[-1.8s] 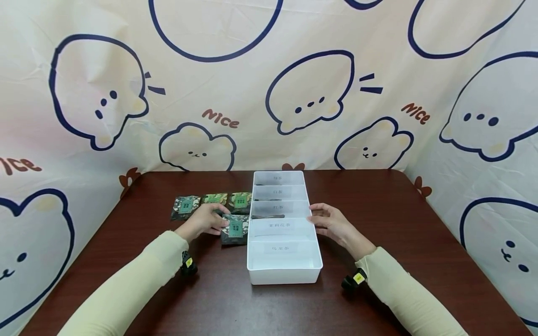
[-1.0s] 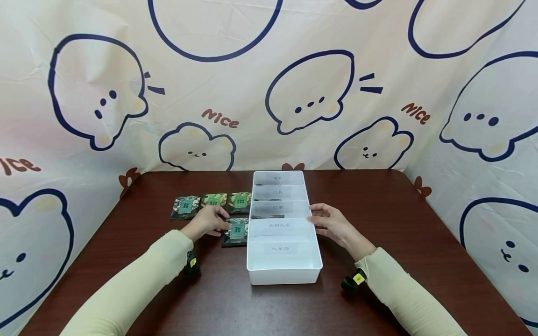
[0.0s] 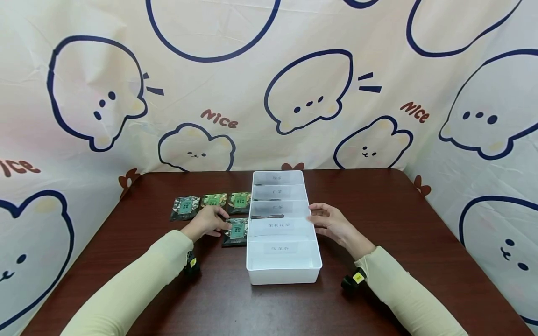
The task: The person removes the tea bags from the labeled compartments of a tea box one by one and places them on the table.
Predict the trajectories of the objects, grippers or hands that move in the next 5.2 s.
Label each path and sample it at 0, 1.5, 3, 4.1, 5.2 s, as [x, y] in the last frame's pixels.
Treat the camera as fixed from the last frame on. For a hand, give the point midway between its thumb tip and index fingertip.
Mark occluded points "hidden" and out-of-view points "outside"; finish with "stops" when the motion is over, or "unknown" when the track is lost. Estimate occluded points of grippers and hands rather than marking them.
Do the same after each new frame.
red and black tea bag: hidden [268, 215] [268, 212] [225, 192] [205, 232]
left hand: [225, 223] [252, 219] [246, 220] [210, 179] [197, 219]

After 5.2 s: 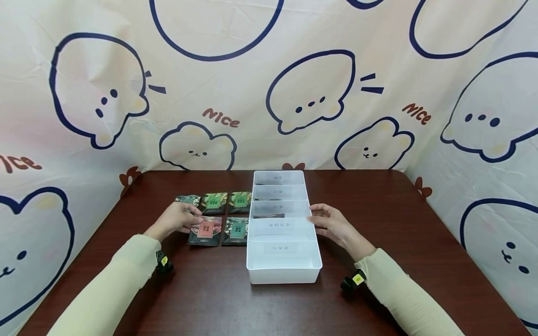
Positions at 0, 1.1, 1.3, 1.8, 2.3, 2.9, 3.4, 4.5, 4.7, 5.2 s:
red and black tea bag: hidden hidden hidden hidden hidden hidden [269, 215] [269, 215] [268, 213] [249, 190]
left hand: [198, 218] [197, 222] [197, 221] [198, 218] [221, 195] [249, 214] [252, 219] [249, 221] [248, 217] [229, 184]

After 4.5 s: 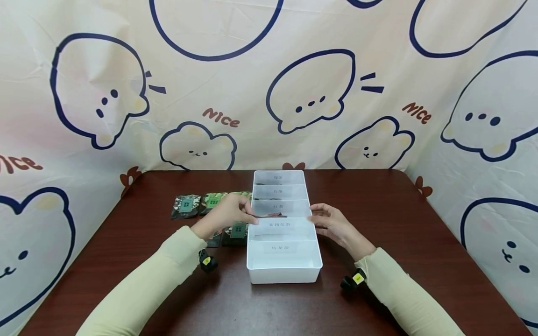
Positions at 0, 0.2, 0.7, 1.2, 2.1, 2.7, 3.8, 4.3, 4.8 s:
red and black tea bag: [269, 215] [268, 213] [249, 189] [210, 192] [174, 222] [172, 234] stops
left hand: [249, 220] [248, 216] [229, 184] [194, 181] [164, 209] [164, 220] stops

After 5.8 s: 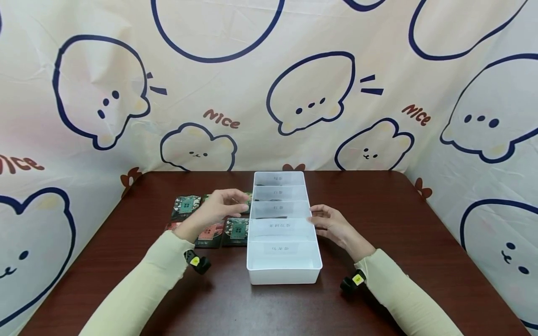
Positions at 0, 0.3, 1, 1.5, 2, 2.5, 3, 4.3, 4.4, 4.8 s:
red and black tea bag: hidden hidden [270, 217] [269, 217] [269, 214] [257, 197] [237, 210] [229, 265] stops
left hand: [243, 203] [251, 211] [256, 219] [254, 221] [252, 214] [242, 189] [224, 196] [221, 250] [221, 252] [220, 256]

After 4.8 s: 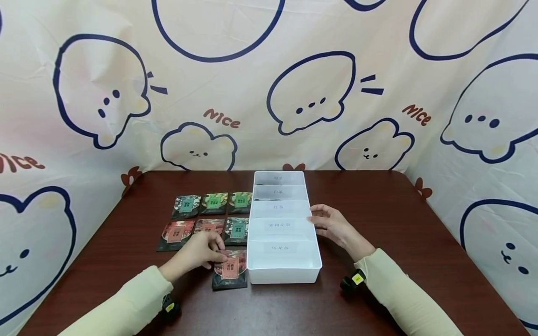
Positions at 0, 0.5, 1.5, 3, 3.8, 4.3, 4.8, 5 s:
white and black tea bag: hidden hidden hidden [270, 197] [270, 196] [266, 183] [243, 185] [232, 191]
left hand: [220, 255] [220, 256] [220, 240] [253, 202] [252, 200] [246, 181] [223, 175] [214, 181]

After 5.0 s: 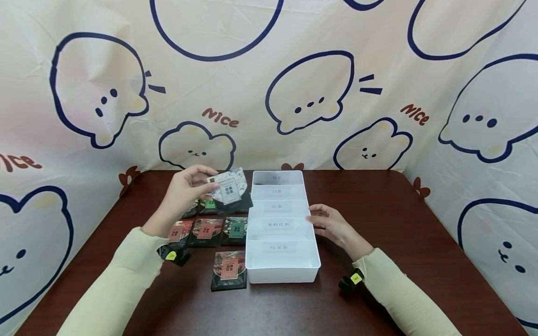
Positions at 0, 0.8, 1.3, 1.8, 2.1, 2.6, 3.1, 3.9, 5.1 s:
white and black tea bag: [230, 190] [194, 239] [192, 264] [193, 267] [195, 269] stops
left hand: [212, 180] [182, 225] [183, 248] [187, 254] [188, 257] [188, 257] [188, 257] [204, 206] [256, 184]

